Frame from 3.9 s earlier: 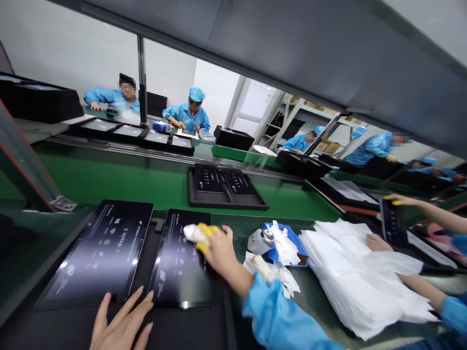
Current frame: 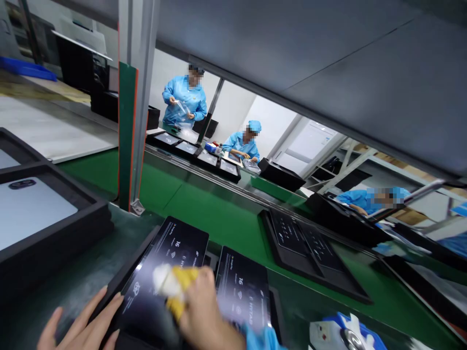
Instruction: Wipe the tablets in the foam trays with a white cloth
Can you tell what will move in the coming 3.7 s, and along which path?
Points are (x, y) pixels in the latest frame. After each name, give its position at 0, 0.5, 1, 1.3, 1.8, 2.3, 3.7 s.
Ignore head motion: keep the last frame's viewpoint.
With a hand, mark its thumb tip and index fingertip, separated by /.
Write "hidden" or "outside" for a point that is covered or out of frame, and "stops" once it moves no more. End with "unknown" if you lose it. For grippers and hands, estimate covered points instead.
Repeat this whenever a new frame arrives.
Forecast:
white wiping cloth: (165, 281) (173, 212) (169, 226) (98, 349) (127, 343) (164, 317) (184, 216)
right hand: (173, 288)/(170, 266) (175, 218)/(179, 212) (170, 240)/(172, 236) outside/(101, 337) outside/(135, 327) (174, 331)/(172, 303) (185, 223)/(188, 215)

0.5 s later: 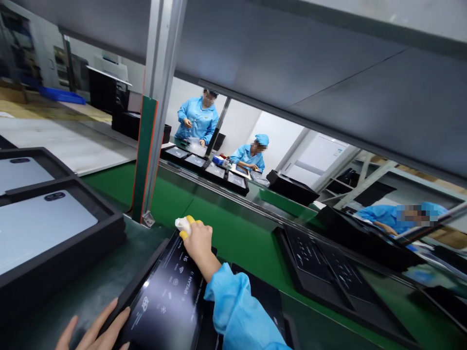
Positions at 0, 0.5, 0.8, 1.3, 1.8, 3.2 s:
white wiping cloth: (183, 226) (179, 239) outside outside (171, 338) (194, 229)
right hand: (185, 231)/(189, 225) (179, 254)/(181, 250) outside outside/(144, 346) outside/(180, 324) (194, 237)/(197, 229)

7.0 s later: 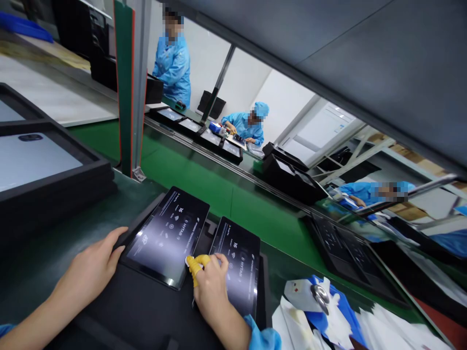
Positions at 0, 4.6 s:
black foam tray with two silver-blue tablets: (33, 151) (30, 240)
right hand: (198, 270)/(185, 256) (147, 272)/(159, 245)

